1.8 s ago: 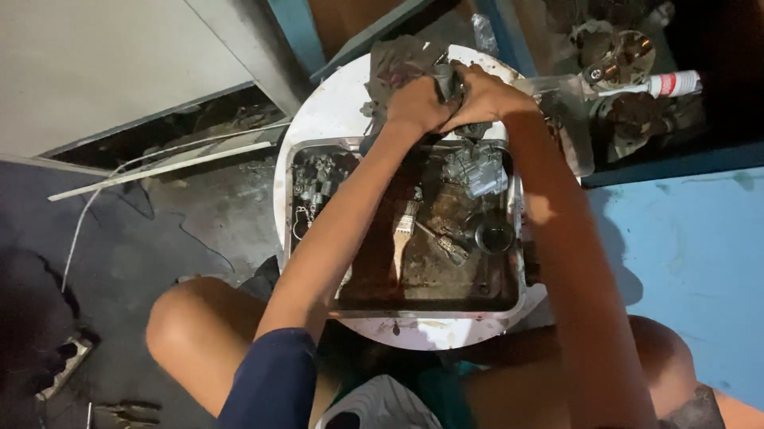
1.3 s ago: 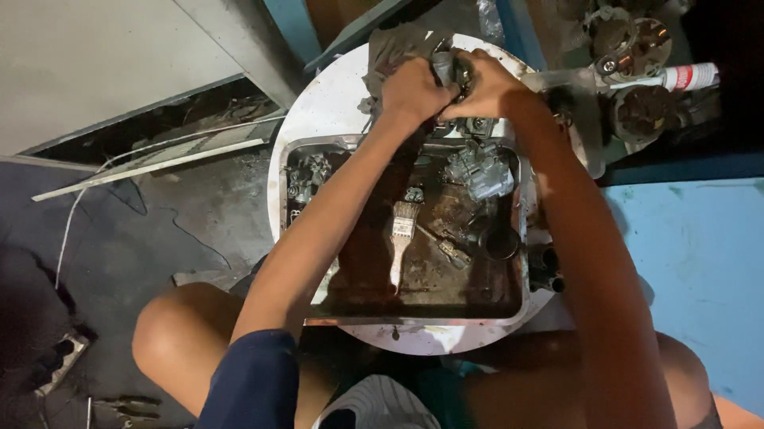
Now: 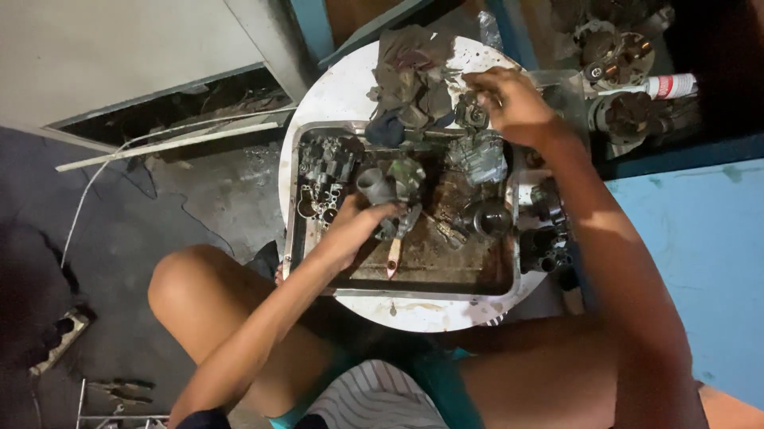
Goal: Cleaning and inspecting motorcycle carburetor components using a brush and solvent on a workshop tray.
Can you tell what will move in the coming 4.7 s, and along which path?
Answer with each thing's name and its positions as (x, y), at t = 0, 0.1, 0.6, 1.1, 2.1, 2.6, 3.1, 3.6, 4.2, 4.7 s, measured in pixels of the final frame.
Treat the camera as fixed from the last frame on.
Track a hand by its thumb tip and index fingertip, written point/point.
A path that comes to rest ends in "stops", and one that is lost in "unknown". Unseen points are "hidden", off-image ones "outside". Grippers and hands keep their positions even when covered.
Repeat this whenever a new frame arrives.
carburetor body with green collar: (393, 194) (394, 197) (382, 242) (379, 248) (365, 262) (365, 262) (365, 262) (365, 262) (376, 261) (361, 258)
square metal float bowl: (473, 112) (473, 112) (473, 112) (473, 112) (483, 101) (483, 158) (439, 272) (440, 270) (429, 259) (432, 262)
left hand: (399, 209)/(394, 190) (402, 214)/(400, 200) (373, 280)/(376, 280) (363, 303)/(356, 290) (457, 99)/(460, 90) (461, 193)/(483, 131) (418, 291)/(437, 243) (436, 294)/(439, 234) (402, 295)/(384, 223) (412, 278)/(410, 262)
right hand: (484, 102)/(471, 78) (490, 107)/(478, 77) (527, 126)/(478, 88) (494, 133)/(484, 103) (486, 122)/(483, 86) (488, 187)/(483, 141) (445, 306)/(442, 270) (439, 289)/(438, 263) (437, 286)/(440, 249) (439, 293)/(441, 256)

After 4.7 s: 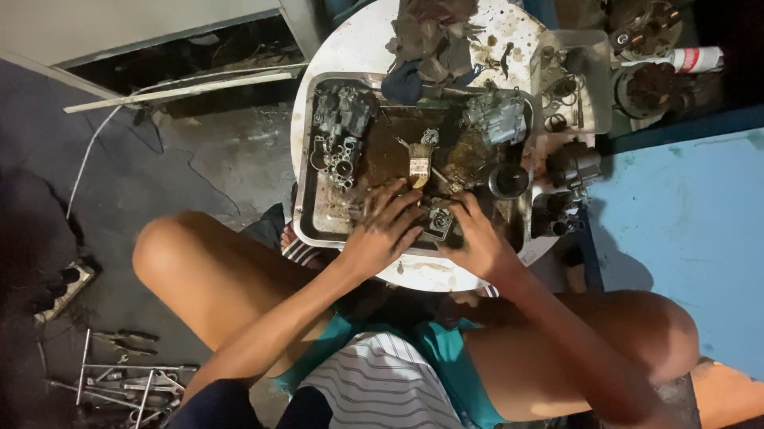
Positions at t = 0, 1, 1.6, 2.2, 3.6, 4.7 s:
carburetor body with green collar: (370, 209) (378, 212) (378, 212) (378, 212) (388, 211) (379, 194)
square metal float bowl: (439, 220) (464, 229) (468, 232) (464, 222) (451, 223) (450, 220)
left hand: (421, 228)/(419, 212) (430, 194)/(454, 198) (445, 206)/(457, 211) (444, 254)/(442, 219) (395, 227)/(390, 181) (386, 195)/(372, 182)
right hand: (444, 253)/(448, 216) (462, 263)/(466, 210) (471, 268)/(468, 209) (464, 252)/(476, 201) (439, 246)/(449, 210) (453, 250)/(449, 211)

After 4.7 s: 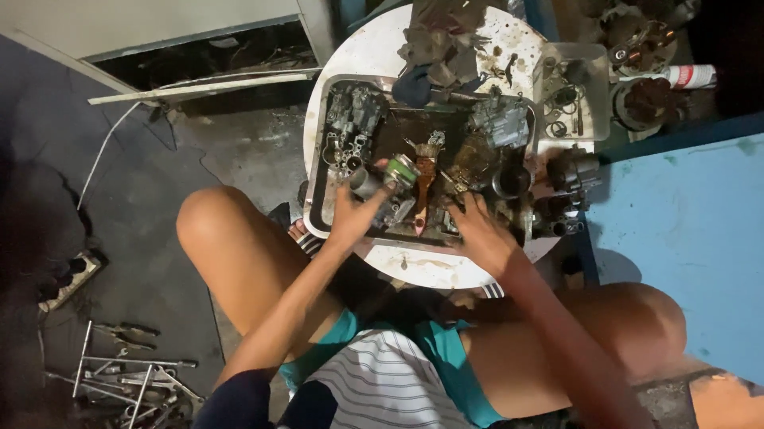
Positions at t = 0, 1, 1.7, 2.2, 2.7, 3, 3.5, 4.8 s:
square metal float bowl: (454, 218) (446, 213) (452, 213) (451, 210) (456, 207) (454, 199) (455, 201) (462, 199)
left hand: (394, 189)/(380, 178) (379, 185)/(384, 182) (389, 186)/(396, 185) (393, 183)/(400, 181) (386, 181)/(394, 182) stops
right hand: (455, 248)/(452, 210) (441, 245)/(452, 194) (441, 231)/(456, 193) (445, 224)/(454, 192) (483, 222)/(476, 213) (457, 219)/(462, 183) (445, 232)/(454, 172) (483, 211)/(482, 194)

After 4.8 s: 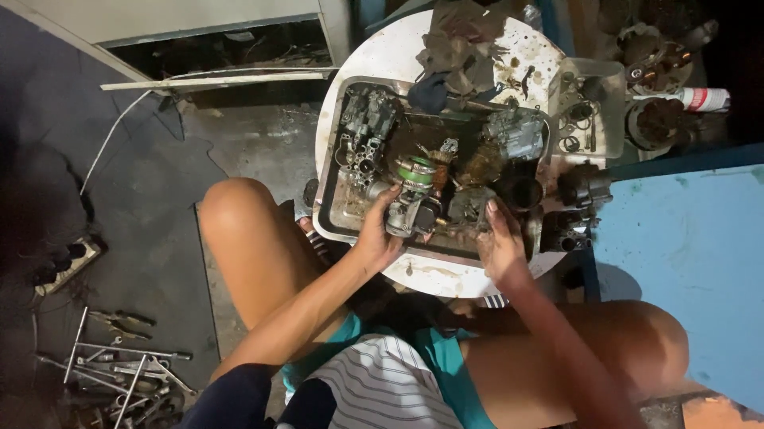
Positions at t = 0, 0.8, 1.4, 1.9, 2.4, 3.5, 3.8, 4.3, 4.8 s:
carburetor body with green collar: (411, 198) (407, 195) (412, 196) (410, 199) (415, 201) (425, 198) (435, 188) (425, 193) (417, 187)
square metal float bowl: (472, 209) (470, 206) (464, 215) (460, 214) (450, 218) (456, 222) (472, 212) (438, 215) (422, 208)
left hand: (399, 184)/(411, 184) (392, 183)/(403, 182) (429, 200)/(417, 187) (417, 204)/(408, 193) (431, 214)/(421, 198) (422, 223)/(426, 225) (427, 194)/(432, 202) (463, 243)/(427, 183) (450, 228)/(420, 187)
right hand: (492, 222)/(491, 204) (458, 226)/(488, 194) (451, 234)/(469, 189) (452, 231)/(468, 188) (439, 231)/(454, 190) (426, 240)/(465, 202) (443, 221)/(486, 186) (435, 234)/(449, 203) (417, 234)/(440, 193)

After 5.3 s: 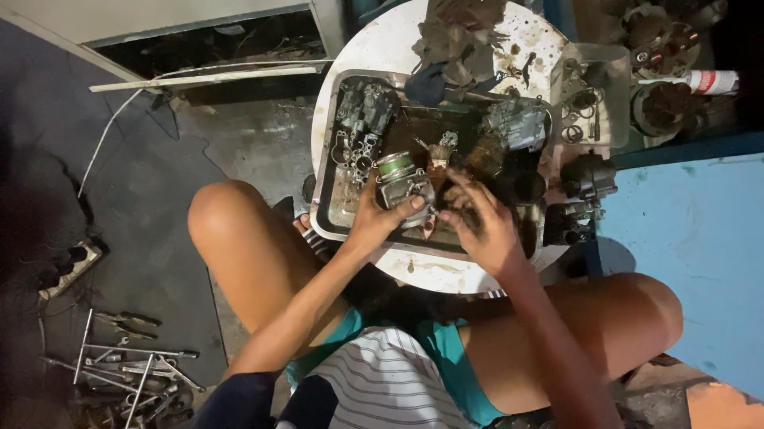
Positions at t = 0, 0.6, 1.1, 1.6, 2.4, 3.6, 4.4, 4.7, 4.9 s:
carburetor body with green collar: (400, 179) (392, 182) (394, 184) (403, 190) (409, 191) (402, 191) stops
square metal float bowl: (407, 197) (398, 197) (400, 201) (408, 213) (415, 208) (420, 198) stops
small screw: hidden hidden hidden (466, 188) (454, 207) hidden hidden hidden hidden
left hand: (425, 207)/(398, 175) (398, 201)/(377, 176) (388, 211)/(380, 182) (425, 239)/(405, 180) (423, 219)/(404, 190) (446, 197)/(416, 185) (444, 194)/(417, 191) (445, 202)/(419, 197) (442, 194)/(421, 194)
right hand: (441, 211)/(446, 169) (437, 236)/(439, 229) (439, 228)/(440, 219) (472, 194)/(474, 188) (460, 205)/(462, 203) (434, 225)/(424, 219) (428, 224)/(423, 226) (423, 233)/(422, 232) (428, 234)/(420, 228)

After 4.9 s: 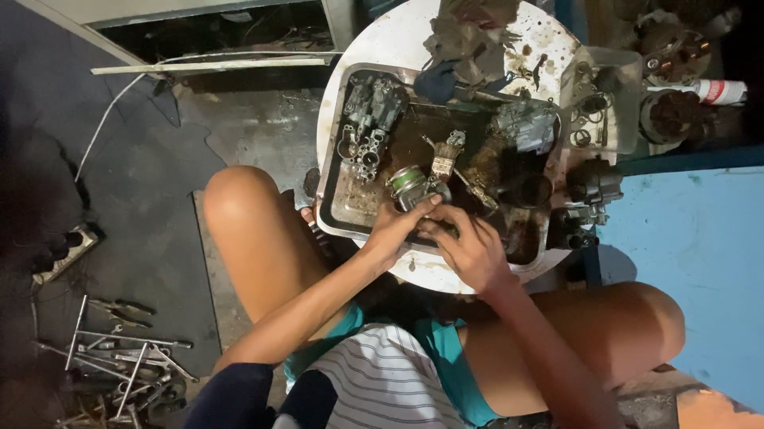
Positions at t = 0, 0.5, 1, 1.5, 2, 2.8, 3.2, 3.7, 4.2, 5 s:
left hand: (453, 194)/(429, 193) (446, 201)/(424, 193) (450, 199)/(428, 188) (445, 199)/(417, 185) (442, 201)/(411, 185) (443, 196)/(411, 182) (444, 198)/(415, 183) (432, 199)/(400, 176) (425, 193)/(390, 172) (435, 193)/(413, 181)

